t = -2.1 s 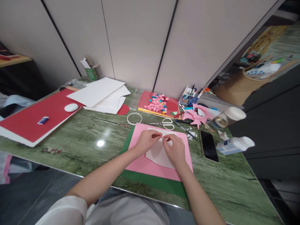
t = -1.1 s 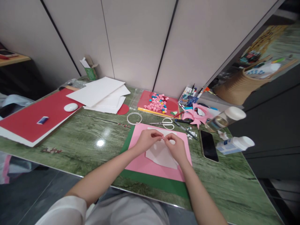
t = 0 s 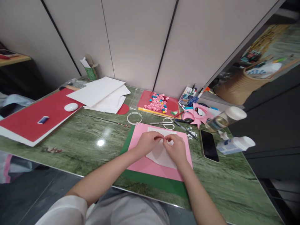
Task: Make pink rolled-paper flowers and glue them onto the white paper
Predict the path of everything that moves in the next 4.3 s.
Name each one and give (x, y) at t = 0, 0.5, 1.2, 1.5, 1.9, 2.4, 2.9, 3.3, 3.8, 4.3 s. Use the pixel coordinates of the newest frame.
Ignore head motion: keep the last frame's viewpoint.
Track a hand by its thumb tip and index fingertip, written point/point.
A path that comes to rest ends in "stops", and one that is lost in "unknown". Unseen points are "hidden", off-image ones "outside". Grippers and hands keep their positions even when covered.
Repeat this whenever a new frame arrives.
pink rolled-paper flower: (164, 137) (164, 137) (161, 134) (161, 133) (160, 131) stops
left hand: (160, 139)/(164, 138) (164, 138)/(164, 136) (162, 134)/(161, 132) (162, 134)/(161, 132) (160, 132)/(159, 129) stops
right hand: (166, 140)/(165, 141) (167, 138)/(167, 140) (195, 131)/(195, 131) (198, 133)/(198, 132) (199, 133)/(197, 134) (200, 135)/(198, 132) (199, 133)/(198, 135) (199, 135)/(196, 132) (196, 133)/(195, 133) (194, 133)/(194, 133)

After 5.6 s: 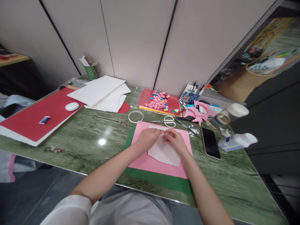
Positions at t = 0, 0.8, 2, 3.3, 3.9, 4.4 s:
left hand: (159, 135)/(162, 133) (159, 133)/(162, 128) (163, 134)/(161, 129) (156, 127)/(159, 129) stops

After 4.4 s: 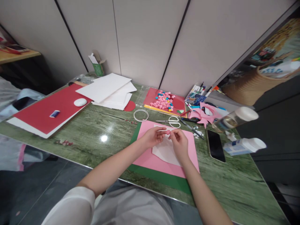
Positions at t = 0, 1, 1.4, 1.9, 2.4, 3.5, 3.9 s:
pink rolled-paper flower: (168, 133) (165, 134) (163, 131) (162, 132) (162, 131) (170, 133) (171, 133)
left hand: (163, 129)/(165, 129) (165, 130)/(167, 131) (151, 118)/(153, 117) (154, 120)/(155, 119) (157, 132)/(162, 129) (163, 139)/(165, 129) (163, 139)/(165, 129)
right hand: (171, 133)/(171, 135) (168, 134)/(167, 136) (165, 132)/(167, 135) (163, 130)/(166, 134) (165, 130)/(166, 134) (170, 127)/(170, 130) (170, 127)/(170, 130)

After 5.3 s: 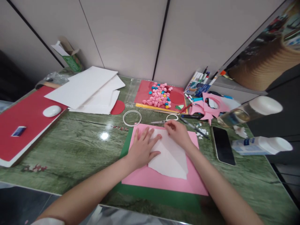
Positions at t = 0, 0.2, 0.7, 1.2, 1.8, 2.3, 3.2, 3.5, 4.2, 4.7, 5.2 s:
pointed wooden stick: hidden hidden (160, 110) (171, 122) (171, 126) (171, 130) (169, 131) (172, 134) (168, 134) (168, 132) (180, 128)
right hand: (167, 125)/(166, 126) (166, 115)/(165, 113) (166, 112)/(165, 112) (169, 127)/(169, 126) (167, 130)/(166, 129) (164, 134)/(162, 132) (160, 138)/(159, 131) (164, 136)/(161, 135) (159, 136)/(164, 137) (161, 135)/(165, 137) (178, 122)/(178, 129)

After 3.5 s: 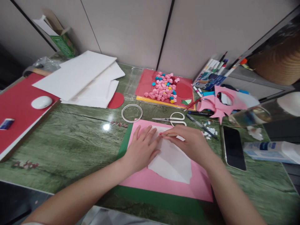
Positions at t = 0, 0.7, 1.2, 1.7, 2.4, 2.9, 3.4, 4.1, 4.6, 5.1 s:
thin white tape roll: (132, 112) (132, 112) (132, 112) (132, 112) (132, 112) (132, 112) (132, 112) (131, 112) (149, 123) (157, 139)
pointed wooden stick: (179, 137) (174, 136) (174, 134) (189, 130) (172, 128) (173, 128) (173, 128) (198, 124) (204, 130) (204, 130)
left hand: (159, 150)/(161, 137) (159, 150)/(160, 137) (159, 151)/(160, 137) (160, 150)/(163, 135) (162, 149)/(164, 135) (162, 148)/(164, 135) (163, 146)/(164, 135) (140, 125)/(142, 113) (148, 137)/(155, 130) (160, 155)/(167, 147)
right hand: (168, 137)/(165, 136) (162, 137)/(168, 138) (164, 136)/(169, 138) (187, 122)/(186, 130) (167, 132)/(170, 134) (168, 132)/(169, 134) (167, 132)/(168, 133) (200, 130)/(194, 121) (178, 147)/(175, 136) (176, 154)/(172, 149)

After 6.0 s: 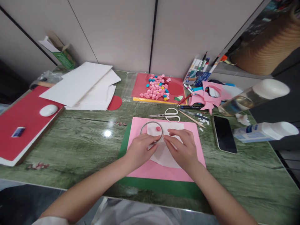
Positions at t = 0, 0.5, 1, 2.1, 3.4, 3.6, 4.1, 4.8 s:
thin white tape roll: (151, 133) (152, 132) (149, 127) (126, 112) stops
small piece of white tape: hidden hidden (179, 125) (159, 140) (165, 145) (176, 148) (180, 124) (181, 123)
left hand: (157, 144)/(161, 137) (157, 144)/(162, 140) (154, 139)/(157, 134) (159, 141)/(158, 142) (159, 141)/(161, 139) (152, 133)/(155, 130) (157, 97)/(158, 97) (163, 113)/(165, 115)
right hand: (169, 140)/(164, 138) (167, 142)/(166, 142) (180, 126)/(177, 127) (167, 142)/(160, 139) (168, 148)/(166, 149) (176, 149)/(174, 149) (180, 134)/(181, 124) (182, 132)/(182, 126)

